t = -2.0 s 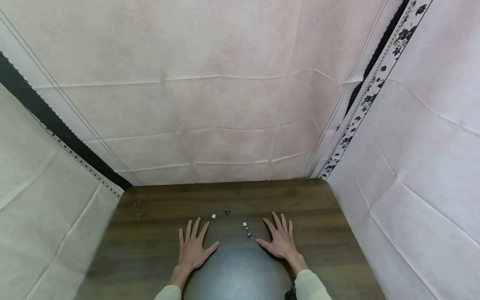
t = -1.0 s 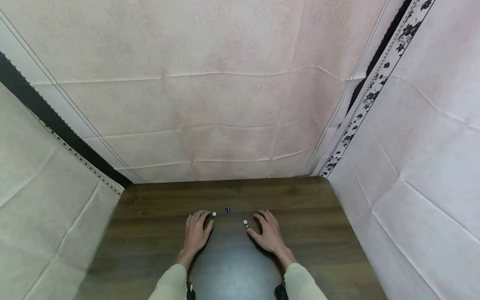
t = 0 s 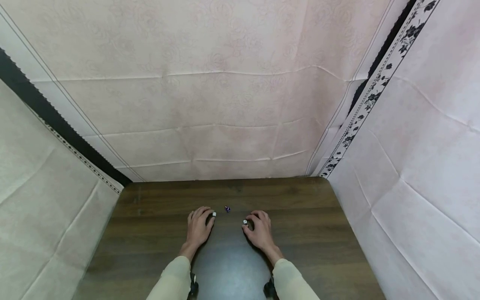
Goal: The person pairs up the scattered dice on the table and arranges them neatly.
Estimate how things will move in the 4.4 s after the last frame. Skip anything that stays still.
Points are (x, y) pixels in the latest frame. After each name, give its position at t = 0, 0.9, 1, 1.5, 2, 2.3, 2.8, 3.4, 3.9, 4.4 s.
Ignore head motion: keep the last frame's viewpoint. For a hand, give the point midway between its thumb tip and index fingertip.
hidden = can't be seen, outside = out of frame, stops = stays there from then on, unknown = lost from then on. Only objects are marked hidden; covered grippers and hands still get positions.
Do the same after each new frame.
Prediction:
white die: (215, 214) (215, 215) (216, 215) (216, 216) (216, 216) (216, 216) (216, 216) (216, 215) (220, 216) (225, 227)
white die: (245, 222) (245, 222) (245, 221) (245, 220) (246, 229) (245, 236) (245, 240) stops
left hand: (213, 214) (214, 217) (214, 217) (214, 217) (214, 217) (214, 217) (215, 217) (215, 217) (218, 218) (224, 228)
right hand: (243, 223) (242, 223) (242, 223) (243, 222) (243, 230) (243, 238) (243, 242) stops

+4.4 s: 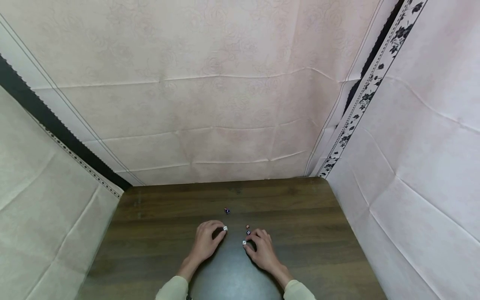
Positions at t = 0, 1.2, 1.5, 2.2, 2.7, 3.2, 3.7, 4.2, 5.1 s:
white die: (225, 228) (236, 242) (238, 242) stops
left hand: (224, 230) (235, 244) (237, 243) stops
right hand: (243, 244) (243, 244) (243, 244) (243, 244) (243, 244) (243, 244) (247, 241) (249, 233) (246, 234)

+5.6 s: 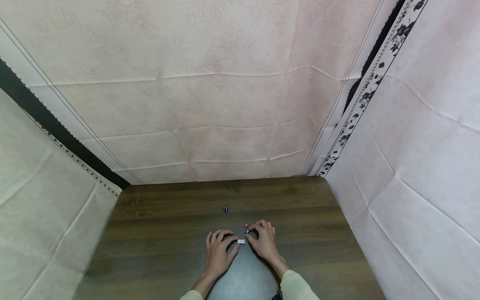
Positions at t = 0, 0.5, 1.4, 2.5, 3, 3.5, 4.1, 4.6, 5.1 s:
left hand: (238, 242) (238, 243) (238, 242) (238, 242) (236, 242) (228, 235) (224, 221) (223, 216) (224, 212)

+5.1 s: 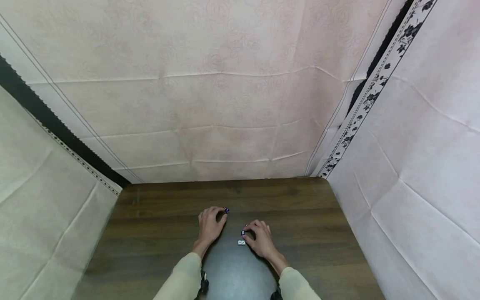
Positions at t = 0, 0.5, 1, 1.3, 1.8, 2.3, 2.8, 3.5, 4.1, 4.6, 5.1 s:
blue die: (227, 211) (227, 211) (227, 211) (228, 210) (227, 210) (231, 215) (234, 222) (239, 232) stops
left hand: (224, 212) (225, 211) (225, 211) (225, 212) (225, 212) (229, 216) (233, 224) (236, 233) stops

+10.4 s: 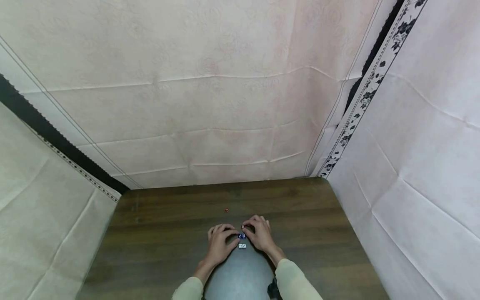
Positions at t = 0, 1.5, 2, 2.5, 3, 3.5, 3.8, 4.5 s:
small red die: (227, 211) (226, 210) (227, 210) (227, 211) (226, 211) (230, 216) (234, 222) (240, 227)
left hand: (238, 237) (225, 212) (226, 210) (226, 211) (226, 212) (230, 218) (233, 224) (238, 229)

